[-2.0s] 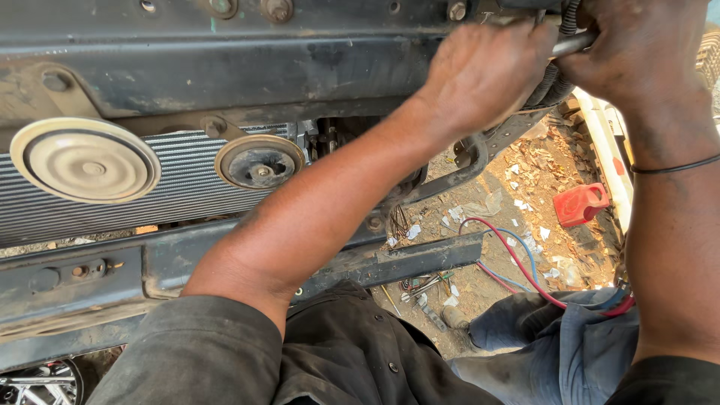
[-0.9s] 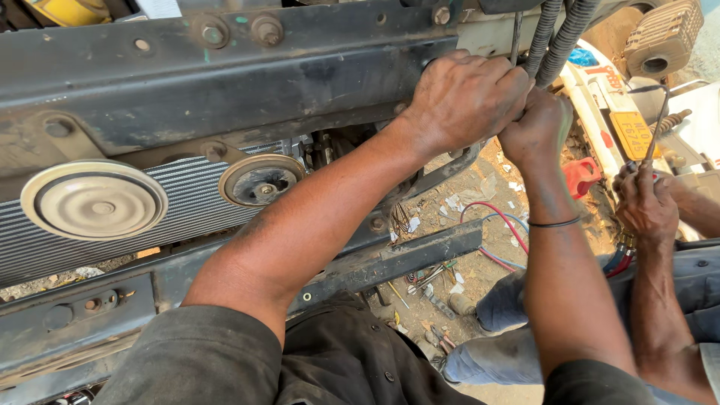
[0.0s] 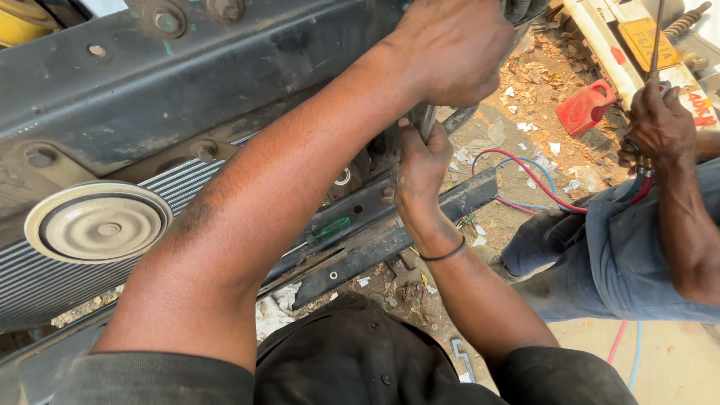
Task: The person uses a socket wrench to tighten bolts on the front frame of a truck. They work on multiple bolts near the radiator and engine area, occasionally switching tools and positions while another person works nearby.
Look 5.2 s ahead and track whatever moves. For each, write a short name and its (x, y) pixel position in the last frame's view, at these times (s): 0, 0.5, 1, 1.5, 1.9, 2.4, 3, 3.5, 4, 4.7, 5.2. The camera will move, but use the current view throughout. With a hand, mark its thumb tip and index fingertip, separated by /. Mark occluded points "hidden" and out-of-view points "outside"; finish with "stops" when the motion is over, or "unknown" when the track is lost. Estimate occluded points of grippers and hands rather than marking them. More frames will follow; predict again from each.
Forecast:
L-shaped chrome socket wrench: (426, 119) (517, 45) outside outside (496, 0) outside outside hidden hidden hidden outside
left hand: (474, 63)/(469, 57) (514, 43)/(500, 35) outside outside (514, 99)/(538, 67) outside/(492, 9) outside/(496, 11) (521, 24)/(498, 13) (501, 37)/(493, 28) (488, 55)/(472, 51) (545, 63)/(564, 25)
right hand: (404, 123)/(403, 131) (502, 37)/(525, 43) outside outside outside (503, 10)/outside outside (496, 26)/(515, 48) (479, 48)/(497, 69) (461, 77)/(479, 86) outside

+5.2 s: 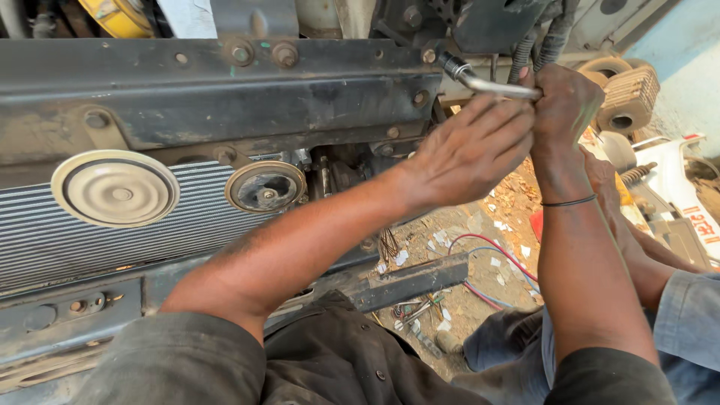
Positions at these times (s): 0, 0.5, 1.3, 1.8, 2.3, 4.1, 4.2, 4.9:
L-shaped chrome socket wrench: (501, 89) (502, 69) (482, 87) (482, 92) (475, 95) hidden hidden (284, 319)
left hand: (507, 155)/(522, 131) (425, 72)/(428, 53) (441, 83)/(424, 51) (439, 83)/(423, 49) (440, 80)/(427, 55) (382, 191)/(381, 165) (325, 229)/(325, 201) outside/(75, 396)
right hand: (527, 80)/(539, 99) (540, 49)/(550, 65) (501, 82)/(509, 97) (488, 111)/(520, 120) (479, 120)/(499, 136) (385, 131)/(391, 135) (374, 136)/(379, 140) (289, 287)/(295, 299)

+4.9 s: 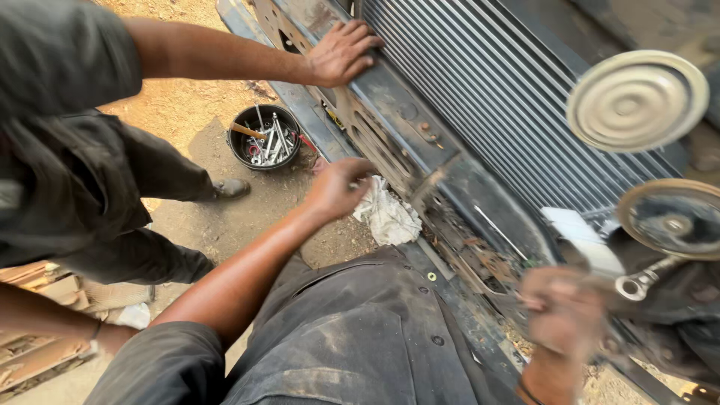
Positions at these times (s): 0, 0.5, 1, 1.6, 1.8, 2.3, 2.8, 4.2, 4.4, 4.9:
L-shaped chrome socket wrench: (512, 297) (325, 170) (209, 69) outside outside outside outside outside outside outside
left hand: (373, 181)/(376, 168) (306, 167)/(320, 155) (186, 63)/(194, 46) outside outside outside outside outside outside outside
right hand: (557, 291)/(535, 298) (343, 185)/(350, 207) (220, 84)/(236, 104) outside/(234, 5) outside outside outside outside outside outside

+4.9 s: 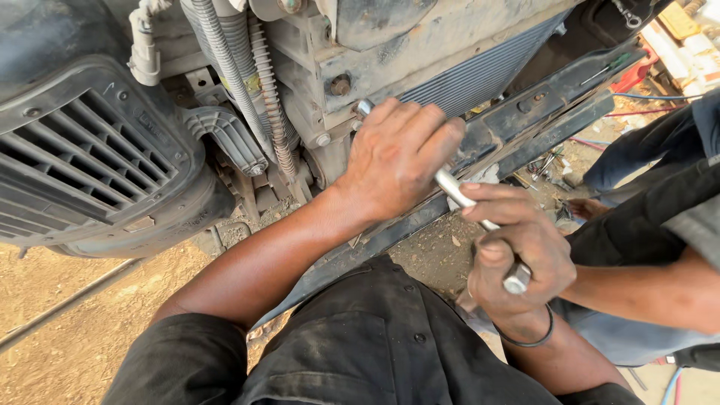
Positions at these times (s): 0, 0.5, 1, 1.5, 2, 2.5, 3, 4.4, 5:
L-shaped chrome socket wrench: (452, 189) (416, 159) (418, 173) (431, 177) (415, 158) (417, 162) (393, 118) (387, 122) (391, 127)
left hand: (446, 152)/(450, 133) (415, 123)/(419, 104) (446, 160)/(440, 127) (455, 152)/(440, 139) (462, 187)/(473, 162) (463, 201)/(462, 190) (479, 180)/(488, 155) (461, 198)/(459, 185) (467, 194)/(464, 179)
right hand: (484, 234)/(482, 235) (410, 226)/(432, 206) (397, 227)/(398, 213) (464, 183)/(468, 153) (402, 220)/(436, 169) (449, 138)/(463, 100) (414, 194)/(420, 162) (456, 161)/(471, 101) (456, 130)/(477, 84)

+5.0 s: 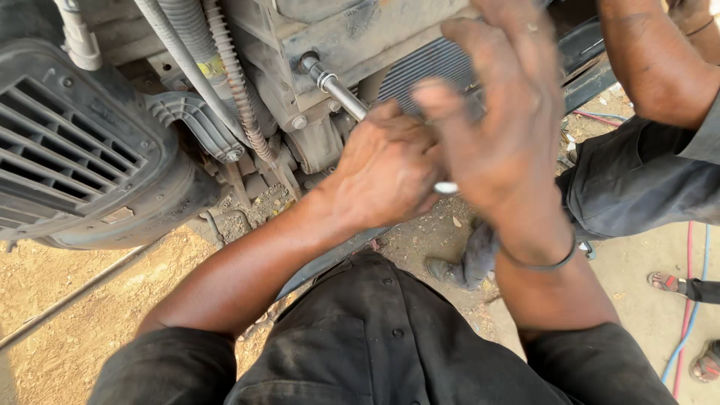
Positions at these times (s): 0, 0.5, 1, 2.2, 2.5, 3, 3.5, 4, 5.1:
L-shaped chrome socket wrench: (358, 109) (357, 108) (360, 105) (394, 138) (342, 88) (340, 88) (380, 135) (394, 143) (403, 150)
left hand: (445, 176)/(441, 161) (438, 169)/(445, 143) (448, 165)/(443, 159) (431, 162)/(430, 149) (435, 152)/(436, 123) (439, 149)/(428, 143) (440, 166)/(431, 156) (409, 138)/(389, 128) (413, 135)/(387, 128)
right hand: (416, 109)/(441, 59) (399, 143)/(421, 76) (381, 132)/(415, 81) (428, 102)/(434, 32) (363, 183)/(390, 136) (355, 191)/(374, 147) (406, 180)/(445, 79) (384, 227)/(373, 220) (465, 152)/(440, 128)

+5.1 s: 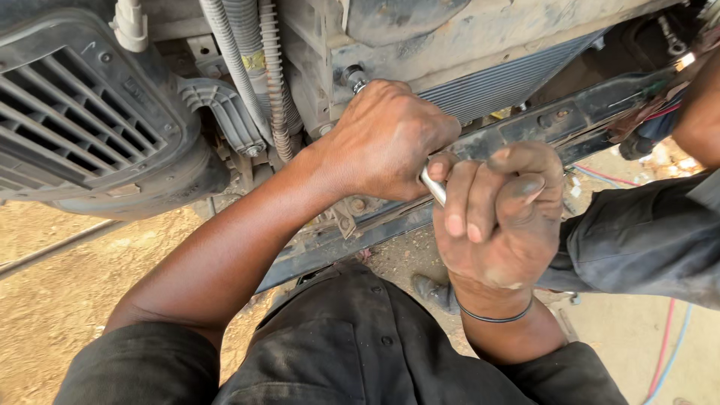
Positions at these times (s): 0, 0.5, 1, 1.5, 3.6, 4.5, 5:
L-shaped chrome socket wrench: (432, 183) (423, 185) (432, 195) (437, 191) (446, 154) (455, 149) (444, 148)
left hand: (440, 164)/(415, 152) (407, 176)/(407, 160) (437, 161)/(427, 154) (429, 168)/(423, 156) (468, 193)/(471, 180) (488, 185)/(490, 151) (489, 183)/(501, 161)
right hand: (507, 210)/(483, 176) (462, 211)/(477, 194) (465, 219)/(487, 217) (432, 206)/(477, 215) unknown

